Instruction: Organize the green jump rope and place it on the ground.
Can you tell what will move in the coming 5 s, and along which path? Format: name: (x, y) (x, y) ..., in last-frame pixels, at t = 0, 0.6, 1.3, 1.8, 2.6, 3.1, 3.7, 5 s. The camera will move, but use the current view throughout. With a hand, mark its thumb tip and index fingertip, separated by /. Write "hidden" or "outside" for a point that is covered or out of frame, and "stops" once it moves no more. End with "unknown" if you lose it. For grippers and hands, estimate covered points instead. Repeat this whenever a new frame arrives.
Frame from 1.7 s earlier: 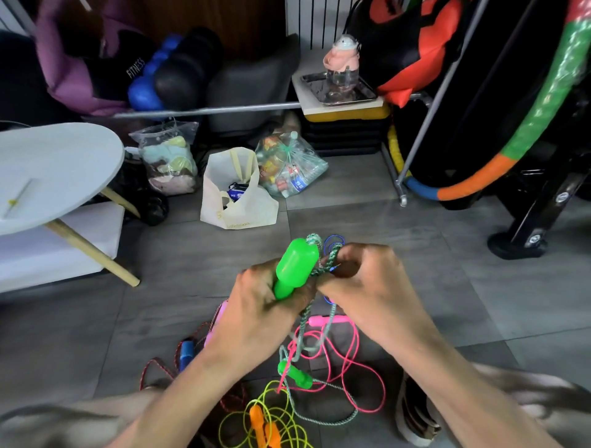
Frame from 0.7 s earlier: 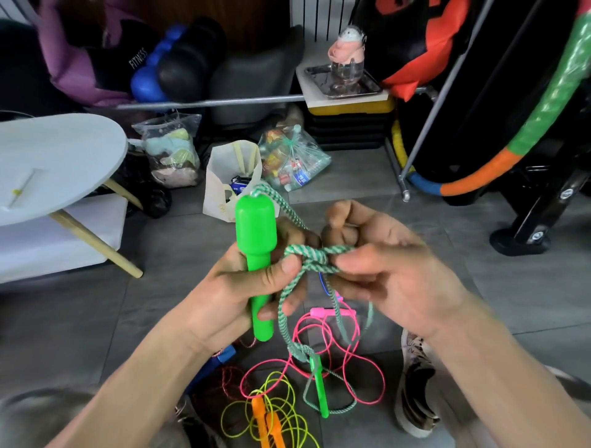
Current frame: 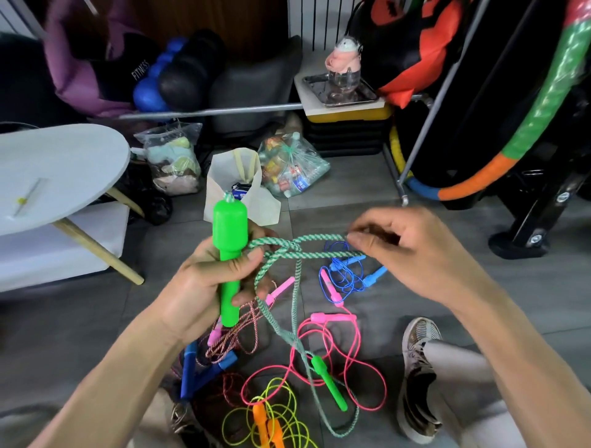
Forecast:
green jump rope: (236, 248) (228, 241) (265, 256) (266, 256) (278, 266) (277, 265) (284, 268) (281, 263)
left hand: (268, 264)/(263, 246) (258, 244)/(254, 247) (300, 269)/(285, 269) (297, 280)/(291, 277) (300, 293)/(295, 291) (305, 292)/(297, 290) (310, 294)/(297, 297) (304, 274)/(290, 284)
right hand: (350, 240)/(353, 245) (358, 273)/(385, 285) (310, 276)/(302, 278) (307, 287)/(282, 256) (307, 281)/(291, 269) (309, 290)/(307, 286) (363, 248)/(350, 229) (460, 181)/(449, 202)

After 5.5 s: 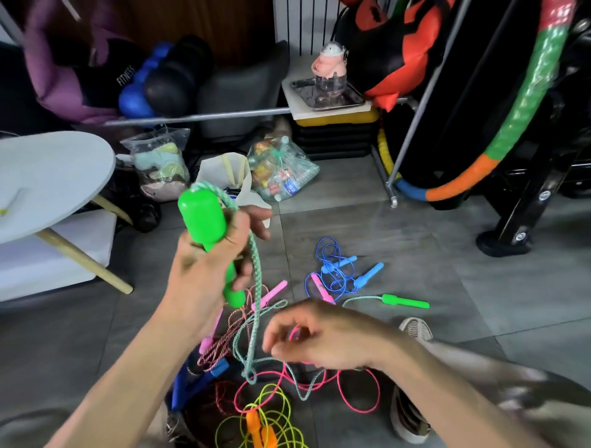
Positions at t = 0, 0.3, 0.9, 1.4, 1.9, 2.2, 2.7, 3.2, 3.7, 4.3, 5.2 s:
green jump rope: (211, 231) (226, 239) (265, 267) (235, 245) (231, 249) (241, 251) (247, 254) (251, 256) (248, 253) (252, 256) (261, 258)
left hand: (250, 223)/(268, 226) (273, 245)/(288, 243) (309, 282)/(300, 301) (273, 260)/(277, 281) (266, 263)/(270, 285) (280, 271)/(278, 294) (284, 269)/(286, 293) (292, 275)/(287, 300) (292, 266)/(284, 293) (288, 267)/(284, 296) (297, 272)/(295, 295)
right hand: (267, 342)/(262, 326) (260, 325)/(257, 340) (318, 259)/(315, 228) (401, 198)/(390, 188) (386, 205)/(381, 211) (291, 275)/(279, 271) (313, 258)/(303, 225) (342, 245)/(331, 214) (354, 224)/(351, 200) (375, 225)/(361, 200) (336, 251)/(329, 248)

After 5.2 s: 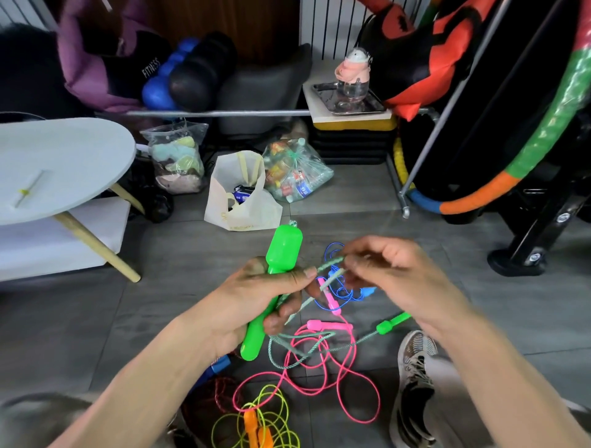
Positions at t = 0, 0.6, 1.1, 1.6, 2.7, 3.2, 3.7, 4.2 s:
green jump rope: (282, 259) (287, 258) (292, 258) (287, 258) (279, 260) (266, 307) (297, 278) (308, 294)
left hand: (319, 276)/(315, 298) (328, 279)/(322, 303) (333, 278)/(327, 304) (331, 279)/(324, 305) (315, 280)/(315, 298) (297, 249)/(310, 260) (328, 293)/(327, 293) (322, 342)/(333, 328)
right hand: (355, 257)/(349, 253) (362, 249)/(358, 255) (331, 282)/(317, 270) (370, 243)/(366, 220) (399, 228)/(388, 217) (280, 324)/(279, 299) (327, 263)/(352, 233) (317, 267)/(320, 245)

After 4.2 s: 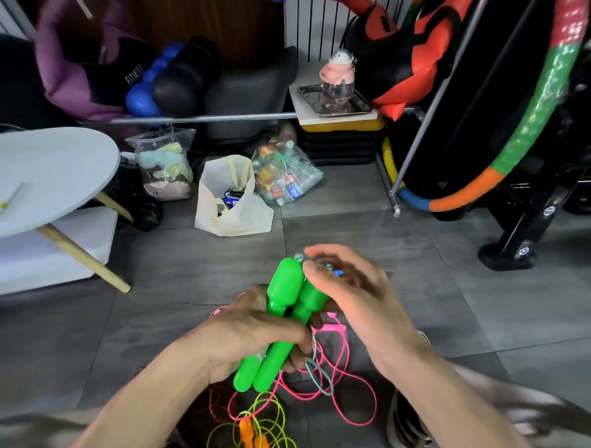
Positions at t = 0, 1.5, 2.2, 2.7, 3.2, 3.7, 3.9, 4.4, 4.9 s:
green jump rope: (291, 301) (306, 286) (292, 279) (304, 299) (312, 284) (281, 259) (290, 264) (279, 262) (270, 257)
left hand: (306, 350)/(318, 335) (313, 319)/(296, 332) (307, 322)/(297, 332) (319, 338)/(324, 340) (316, 307)/(311, 320) (291, 272)/(289, 294) (298, 281)/(295, 288) (289, 277)/(290, 293) (273, 275)/(271, 281)
right hand: (298, 273)/(302, 250) (300, 263)/(297, 243) (311, 265)/(297, 222) (299, 279)/(287, 244) (325, 243)/(314, 218) (320, 257)/(306, 264) (304, 277)/(290, 276) (287, 269)/(275, 290) (329, 264)/(328, 265)

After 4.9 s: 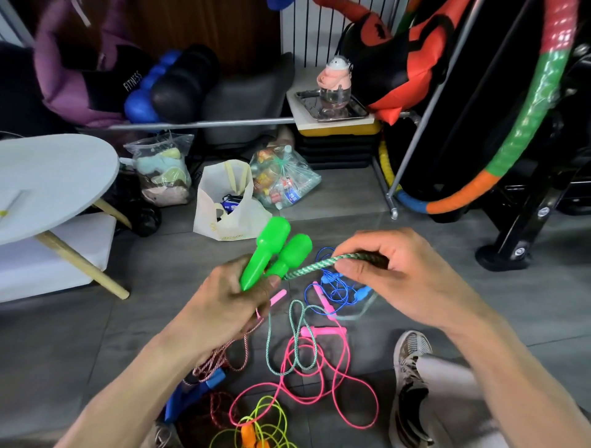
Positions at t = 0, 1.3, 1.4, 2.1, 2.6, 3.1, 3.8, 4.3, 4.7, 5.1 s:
green jump rope: (274, 261) (303, 286) (304, 287) (275, 256) (277, 264) (265, 256) (347, 312) (297, 275) (282, 259) (287, 263)
left hand: (277, 279)/(276, 285) (306, 316)/(301, 325) (304, 314)/(297, 322) (282, 278)/(280, 282) (287, 283)/(287, 298) (277, 268)/(275, 281) (345, 350)/(331, 354) (304, 302)/(290, 288) (288, 280)/(289, 274) (299, 283)/(294, 274)
right hand: (333, 267)/(332, 269) (312, 262)/(318, 273) (315, 262)/(312, 274) (314, 282)/(300, 272) (290, 292)/(279, 292) (310, 302)/(316, 310) (323, 284)/(322, 284) (323, 240)/(329, 280) (304, 265)/(296, 268) (290, 277)/(285, 267)

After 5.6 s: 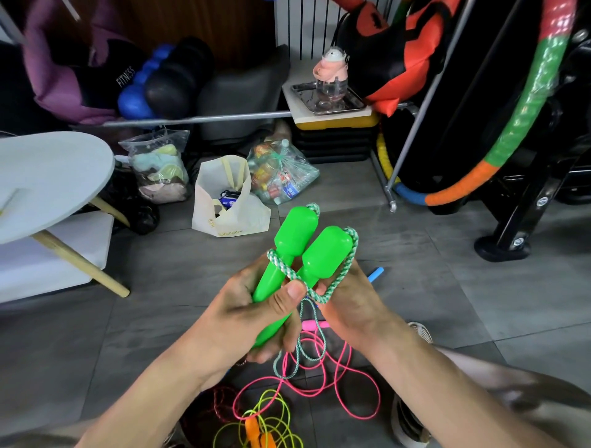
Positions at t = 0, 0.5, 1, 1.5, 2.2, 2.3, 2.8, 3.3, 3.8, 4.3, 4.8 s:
green jump rope: (295, 264) (286, 260) (258, 240) (257, 243) (254, 242) (243, 238) (260, 250) (291, 270) (343, 336) (298, 282) (305, 279)
left hand: (306, 285)/(304, 287) (304, 276)/(296, 299) (266, 248)/(276, 290) (257, 247)/(289, 272) (254, 243)/(270, 270) (244, 238)/(251, 262) (269, 253)/(262, 286) (299, 293)/(295, 292) (341, 365)/(319, 361) (301, 322)/(275, 340) (317, 314)/(298, 311)
right hand: (292, 280)/(282, 265) (295, 269)/(294, 275) (294, 304)/(279, 291) (299, 257)/(306, 273) (288, 283)/(283, 291) (306, 264)/(305, 276) (278, 308)/(295, 325) (323, 288)/(329, 288) (320, 292)/(327, 300) (297, 300)/(286, 279) (300, 290)/(314, 273)

